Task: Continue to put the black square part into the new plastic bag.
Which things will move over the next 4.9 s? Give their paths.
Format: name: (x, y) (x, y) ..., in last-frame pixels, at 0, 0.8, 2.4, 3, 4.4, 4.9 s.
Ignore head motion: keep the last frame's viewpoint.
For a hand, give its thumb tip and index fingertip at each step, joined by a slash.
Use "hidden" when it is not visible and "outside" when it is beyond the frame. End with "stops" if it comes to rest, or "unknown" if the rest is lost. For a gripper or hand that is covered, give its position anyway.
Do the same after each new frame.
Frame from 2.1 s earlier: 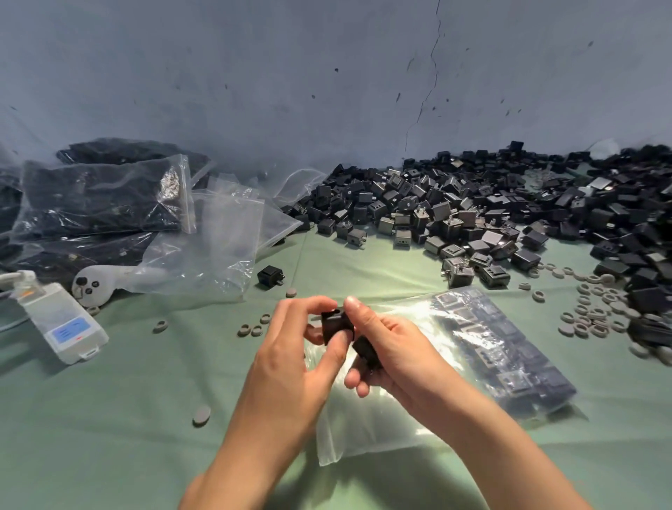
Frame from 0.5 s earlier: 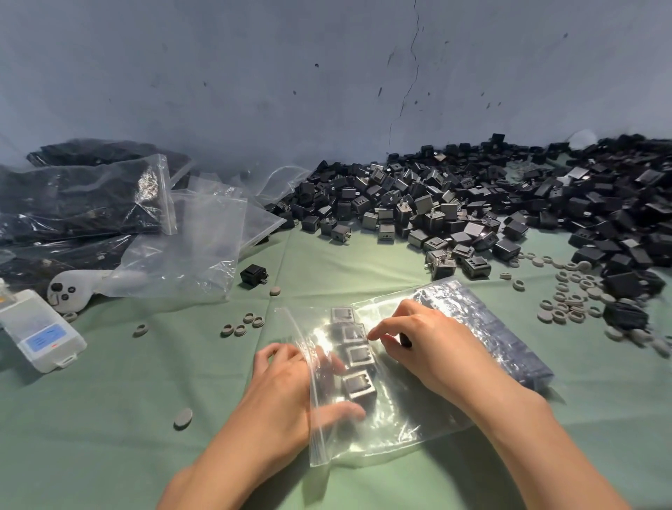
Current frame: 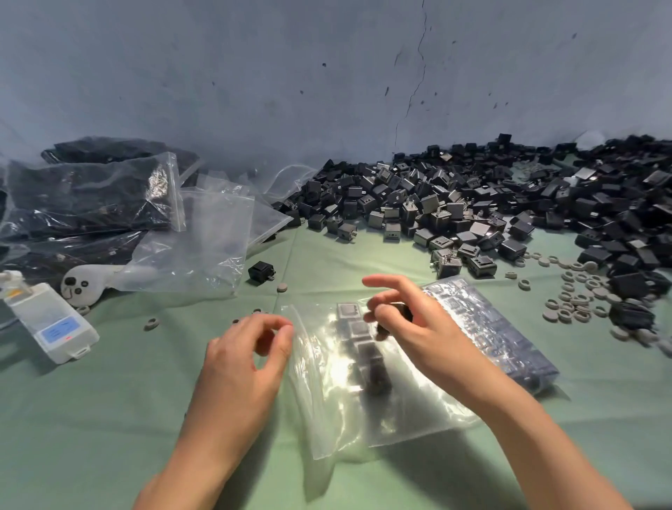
black square adapter: (374, 378) (374, 378) (374, 378) hidden hidden (441, 357)
black square adapter: (397, 315) (268, 365) (373, 415) hidden hidden (459, 383)
row of black square adapters: (359, 331) (359, 331) (353, 336) hidden hidden (413, 316)
left hand: (298, 329)/(296, 342) (278, 366)/(266, 361) (360, 443)/(365, 415) (363, 428)/(353, 362) unknown
right hand: (375, 307)/(361, 284) (367, 312)/(350, 287) (392, 357)/(357, 314) (333, 370)/(293, 354) unknown

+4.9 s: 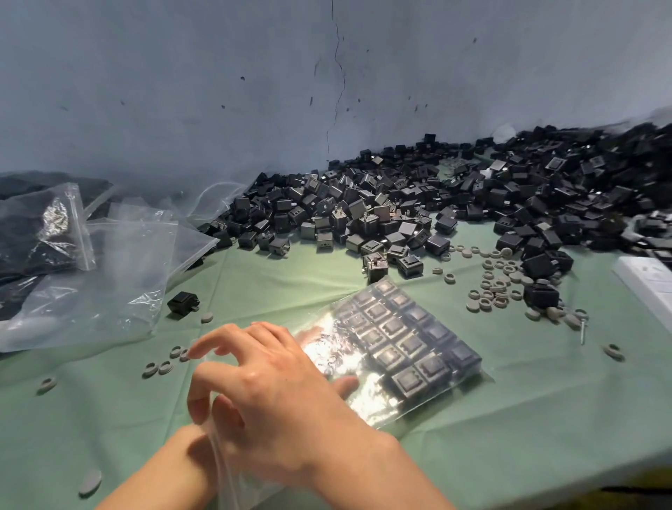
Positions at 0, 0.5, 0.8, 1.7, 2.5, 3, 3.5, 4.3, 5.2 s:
clear zip bag being filled with black adapters: hidden hidden (337, 360) (337, 360) (337, 360) (337, 360) (337, 360) (344, 384) (345, 392)
handful of black square adapters: hidden hidden hidden (289, 222) (268, 232) (308, 277) (318, 310) (369, 291) (379, 282)
black square adapter: hidden hidden hidden hidden hidden hidden (138, 284) (142, 399) (197, 369)

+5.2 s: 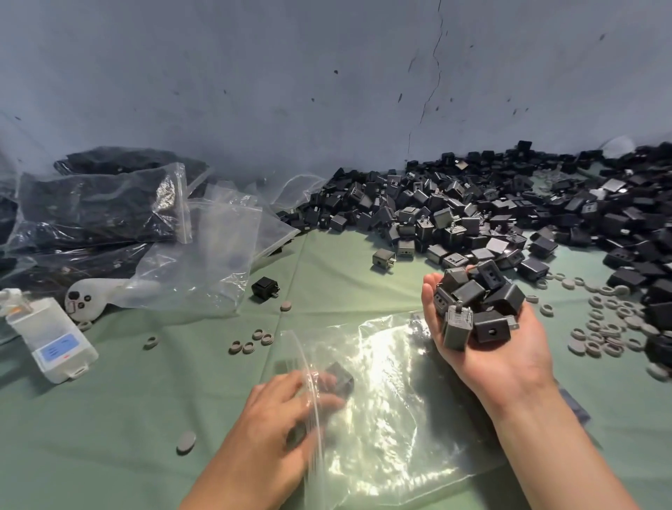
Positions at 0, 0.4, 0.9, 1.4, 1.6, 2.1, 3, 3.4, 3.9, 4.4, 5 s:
handful of black square adapters: (478, 305) (482, 303) (494, 299) (494, 297) (494, 298) (497, 298) (480, 295) (448, 310) (446, 317) (491, 309) (506, 300)
black square adapter: (337, 381) (360, 358) (390, 333) (388, 342) (388, 345) (419, 329) stops
black square adapter: hidden hidden hidden hidden hidden hidden hidden hidden (384, 351) (328, 402) (392, 364)
left hand: (335, 430)/(345, 410) (358, 408)/(366, 381) (389, 374)/(397, 342) (387, 367)/(394, 344) (374, 370)/(388, 349) (384, 379)/(391, 348) (376, 353)/(389, 333) (362, 319)/(377, 308) (401, 357)/(384, 328) (339, 412)/(343, 375) (384, 378)/(397, 379)
right hand: (494, 283)/(445, 272) (503, 282)/(452, 266) (517, 280)/(461, 267) (516, 281)/(462, 267) (513, 280)/(461, 266) (518, 279)/(464, 264) (502, 273)/(448, 259) (482, 284)/(426, 272) (471, 296)/(417, 285) (516, 292)/(464, 271) (531, 282)/(483, 261)

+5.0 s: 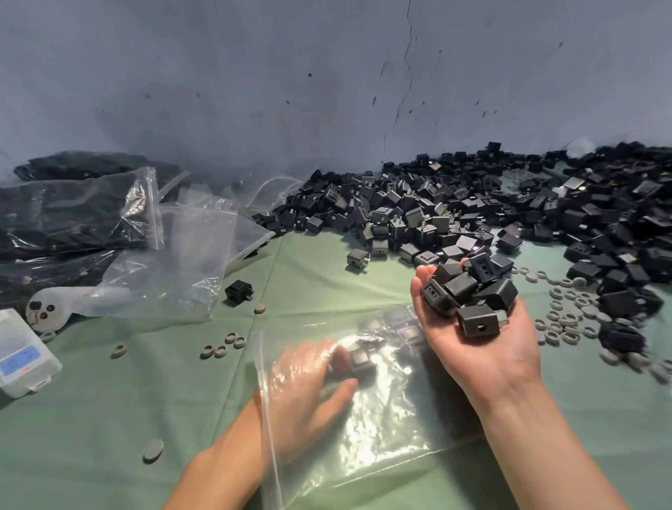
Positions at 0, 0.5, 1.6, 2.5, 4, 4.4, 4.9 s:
clear zip bag being filled with black adapters: (388, 397) (388, 395) (386, 406) (387, 407) (404, 400) stops
handful of black square adapters: (469, 294) (463, 288) (434, 316) (473, 303) (390, 366) (385, 391) (452, 353)
black square adapter: (357, 361) (385, 347) hidden (385, 351) stops
black square adapter: hidden hidden (223, 377) (323, 398) hidden hidden hidden
black square adapter: hidden hidden hidden hidden (356, 340) (334, 378) (240, 427)
left hand: (354, 375)/(365, 375) (372, 369)/(382, 348) (232, 396)/(219, 363) (336, 412)/(328, 360) (356, 372)/(362, 330) (348, 393)/(330, 369) (247, 400)/(241, 401)
right hand: (491, 276)/(447, 258) (488, 272)/(443, 253) (455, 289)/(395, 280) (493, 282)/(436, 267) (408, 334)/(349, 324) (394, 355)/(332, 359) (465, 327)/(398, 329)

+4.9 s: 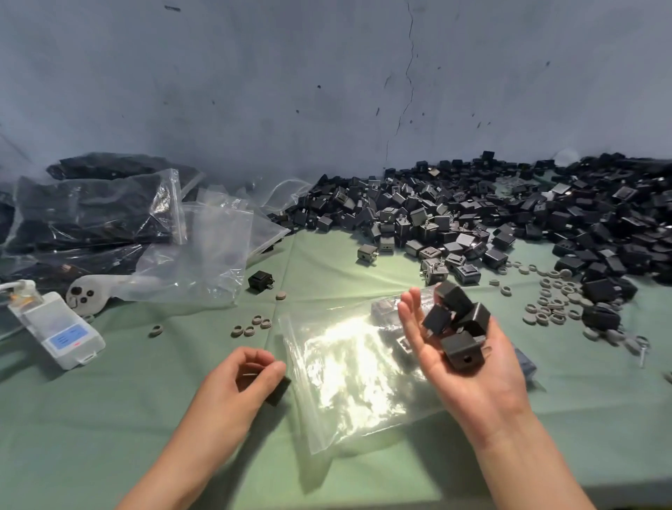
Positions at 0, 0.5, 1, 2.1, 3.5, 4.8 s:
clear zip bag being filled with black adapters: (394, 368) (399, 368) (404, 372) (416, 364) (401, 370) (403, 368)
handful of black square adapters: (458, 322) (486, 316) (500, 323) (398, 338) (463, 311) (482, 304)
black square adapter: (275, 389) (334, 392) (407, 374) hidden (417, 362) (417, 362)
black square adapter: hidden hidden hidden (373, 310) (361, 373) (433, 383)
left hand: (281, 367)/(276, 367) (332, 414)/(334, 384) (404, 384)/(404, 364) (376, 315)/(372, 302) (358, 356)/(358, 376) (428, 407)/(408, 376)
right hand: (468, 301)/(412, 303) (492, 293)/(444, 289) (512, 301)/(459, 292) (388, 294)/(360, 314) (460, 273)/(427, 277) (481, 269)/(448, 273)

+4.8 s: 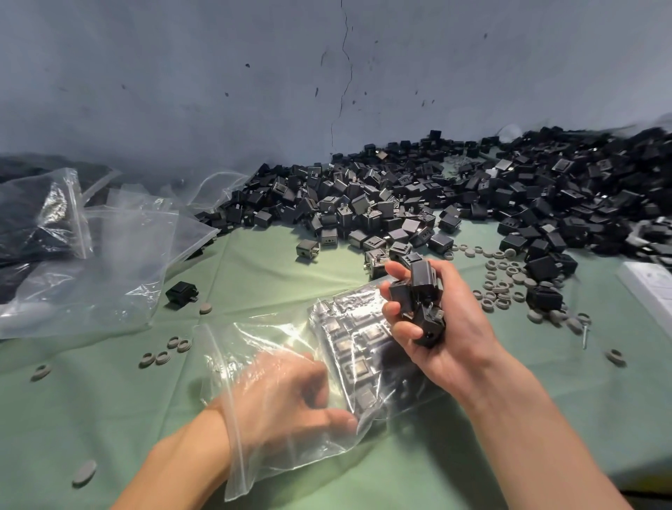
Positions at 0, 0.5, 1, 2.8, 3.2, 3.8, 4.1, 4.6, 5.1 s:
handful of black square adapters: (419, 301) (421, 302) (301, 380) (366, 327) (347, 350) (360, 351) (397, 309) (384, 293) (377, 253)
black square adapter: hidden hidden (262, 350) (296, 321) (296, 321) (296, 321) (296, 321) (296, 321) hidden
black square adapter: hidden hidden hidden (345, 276) (311, 288) (149, 351) (232, 382) (265, 373) (300, 335)
left hand: (361, 430)/(343, 392) (326, 381)/(326, 397) (293, 359)/(301, 330) unknown
right hand: (416, 261)/(381, 269) (421, 262)/(384, 270) (249, 311)/(247, 332) (348, 258)/(333, 277) (305, 291)/(308, 269) (358, 268)/(324, 281) (414, 277)/(390, 271) (370, 297)/(371, 264) (373, 241)/(371, 247)

